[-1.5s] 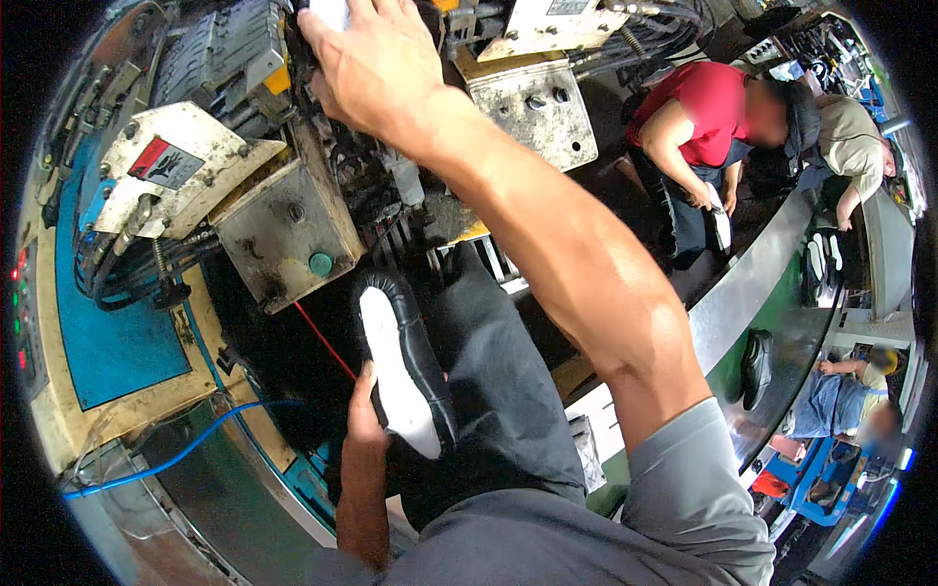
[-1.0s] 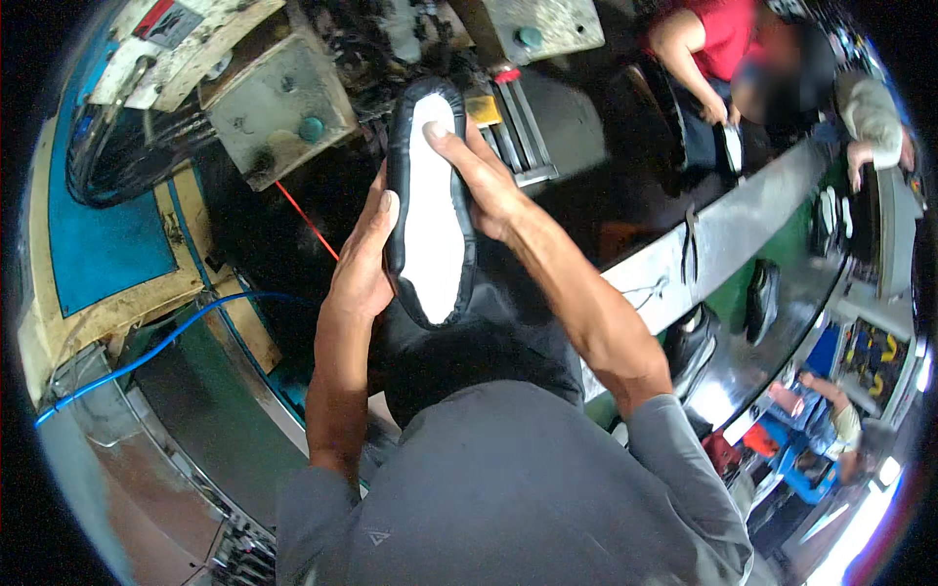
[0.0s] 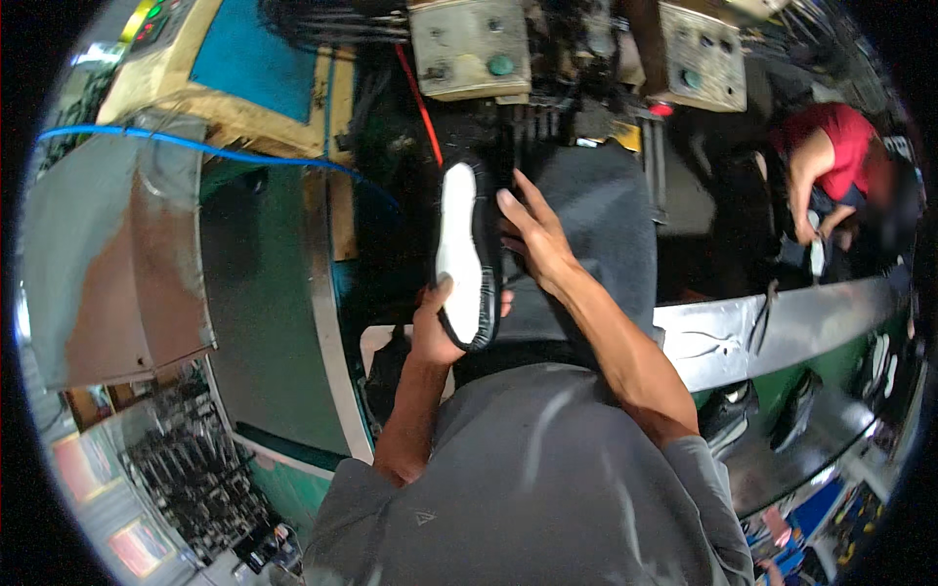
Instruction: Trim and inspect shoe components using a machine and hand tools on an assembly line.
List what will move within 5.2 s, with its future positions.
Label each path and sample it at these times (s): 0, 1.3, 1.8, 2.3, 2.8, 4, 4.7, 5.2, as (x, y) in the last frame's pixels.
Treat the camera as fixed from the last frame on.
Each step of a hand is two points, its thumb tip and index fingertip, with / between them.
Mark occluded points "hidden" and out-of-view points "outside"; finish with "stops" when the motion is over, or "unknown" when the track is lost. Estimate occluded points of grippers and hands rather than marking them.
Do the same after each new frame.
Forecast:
black shoe with white insole: hidden (597, 489) (671, 418) (644, 272) (626, 294) (621, 297) (627, 279) (635, 285)
left hand: (450, 279)/(476, 260) (636, 229)/(639, 218) (661, 393)/(687, 351) (626, 235)/(641, 209) (646, 238)/(651, 204) (629, 233)/(635, 221) (596, 310)/(604, 267) (612, 317)/(617, 264)
right hand: (501, 193)/(514, 179) (559, 498)/(593, 518) (656, 431)/(680, 423) (666, 312)/(667, 282) (630, 265)/(669, 220) (648, 259)/(660, 219) (594, 362)/(629, 313) (654, 320)/(659, 301)

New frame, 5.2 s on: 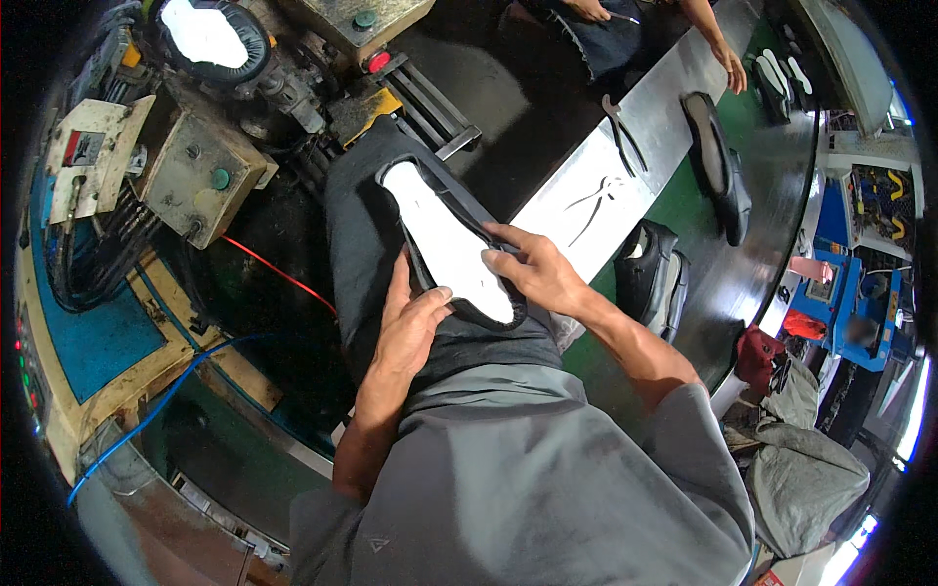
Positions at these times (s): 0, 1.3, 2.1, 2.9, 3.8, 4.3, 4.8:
black shoe with white insole: (207, 32) (207, 32) (187, 58) (259, 295) (300, 240) (289, 231) (250, 391)
black shoe with white insole: (447, 245) (431, 246) (302, 10) (192, 28) outside outside outside
left hand: (447, 293)/(422, 240) (474, 236)/(482, 232) (176, 66)/(198, 58) (235, 316)/(285, 274) (274, 255)/(304, 238) (261, 243)/(308, 218) (251, 401)/(255, 394)
right hand: (488, 259)/(488, 231) (494, 309)/(451, 292) (359, 133)/(317, 75) (239, 93)/(204, 59) (180, 40)/(159, 17) (167, 34)/(151, 14) (436, 145)/(412, 121)

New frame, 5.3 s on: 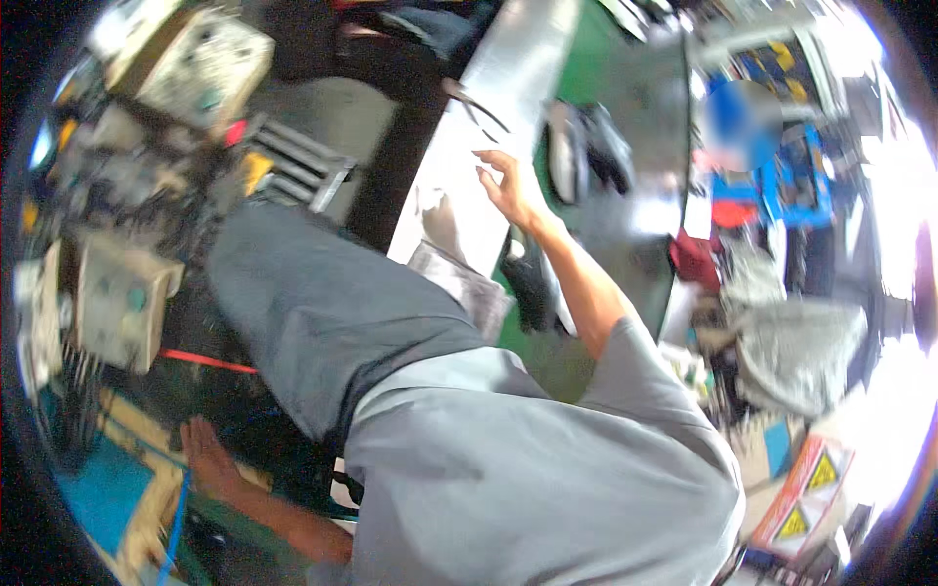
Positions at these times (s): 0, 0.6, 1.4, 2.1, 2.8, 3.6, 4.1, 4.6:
black shoe with white insole: hidden (567, 277) (377, 213) (326, 306) (317, 302) (356, 291) (350, 286) (338, 262)
left hand: (190, 431)/(185, 419) (287, 245)/(288, 229) (373, 249)/(359, 221) (283, 257)/(279, 225) (279, 280)/(268, 248) (303, 261)/(293, 237) (361, 313)/(320, 285) (331, 300)/(318, 269)
right hand: (478, 172)/(476, 153) (559, 299)/(590, 271) (403, 215)/(398, 189) (318, 287)/(313, 223) (334, 265)/(314, 210) (325, 261)/(305, 213) (386, 297)/(376, 246) (402, 327)/(356, 290)

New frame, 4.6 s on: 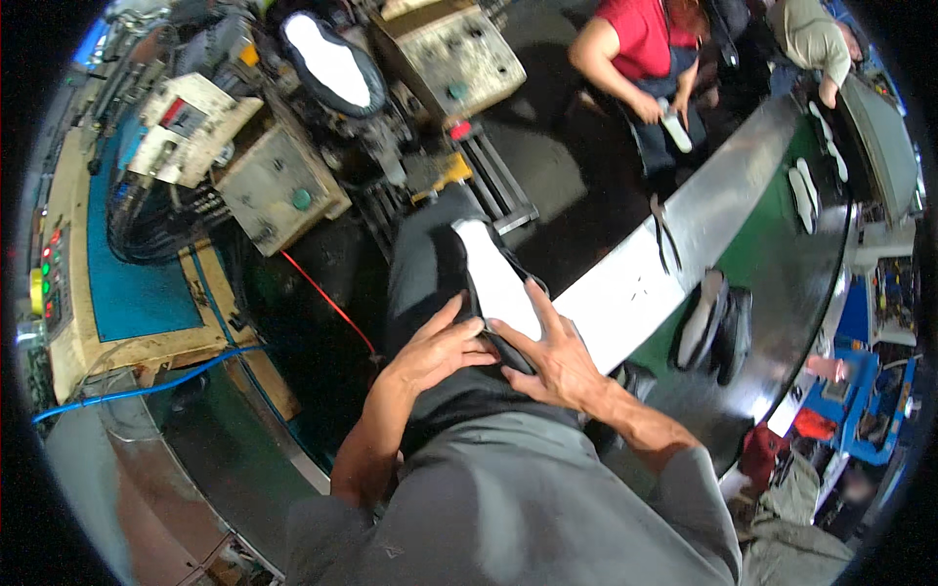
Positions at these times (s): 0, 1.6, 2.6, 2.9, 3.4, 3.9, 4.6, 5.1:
black shoe with white insole: (330, 63) (374, 307) (362, 263) (341, 249) (315, 386) hidden hidden hidden
black shoe with white insole: (501, 293) (264, 30) outside outside (278, 13) (303, 32) stops
black shoe with white insole: (630, 387) (630, 387) (630, 387) (630, 387) (630, 387) (630, 387) (600, 431) (555, 308)
left hand: (472, 317)/(471, 285) (346, 303)/(389, 298) (338, 263)/(380, 257) (330, 265)/(347, 246) (303, 390)/(311, 376) (239, 349)/(239, 335) (506, 275)/(511, 259) (529, 205)/(549, 209)
right hand: (514, 372)/(498, 322) (330, 128)/(303, 84) (277, 54)/(268, 18) (375, 243)/(376, 230) (358, 361)/(359, 344) (593, 283)/(593, 267) (590, 455)/(604, 442) (560, 347)/(571, 316)

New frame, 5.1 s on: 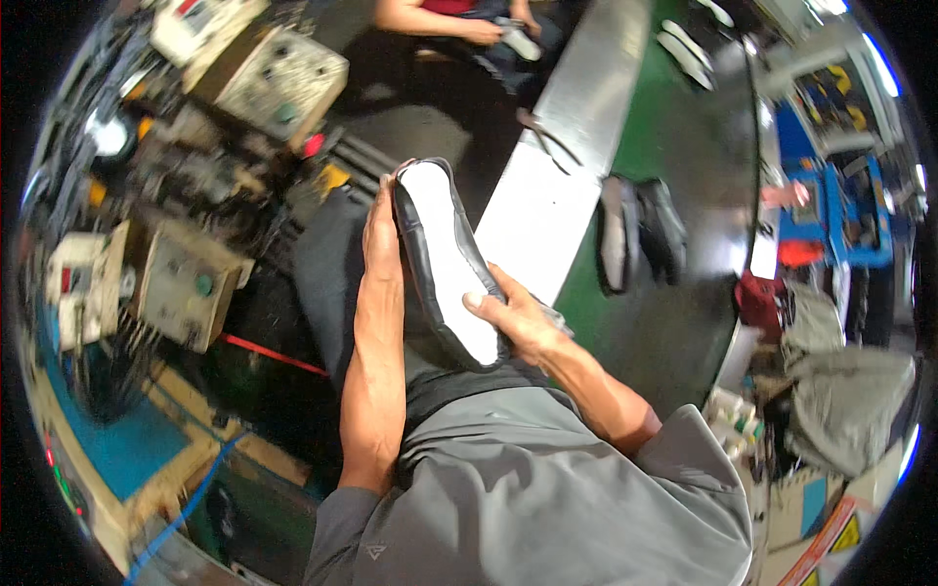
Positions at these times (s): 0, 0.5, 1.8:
black shoe with white insole: (447, 264) (383, 321) (366, 292)
left hand: (385, 178)/(411, 171) (332, 284)/(329, 248) (330, 256)/(329, 242)
right hand: (473, 298)/(482, 262) (364, 293)/(368, 238) (450, 351)/(403, 334)

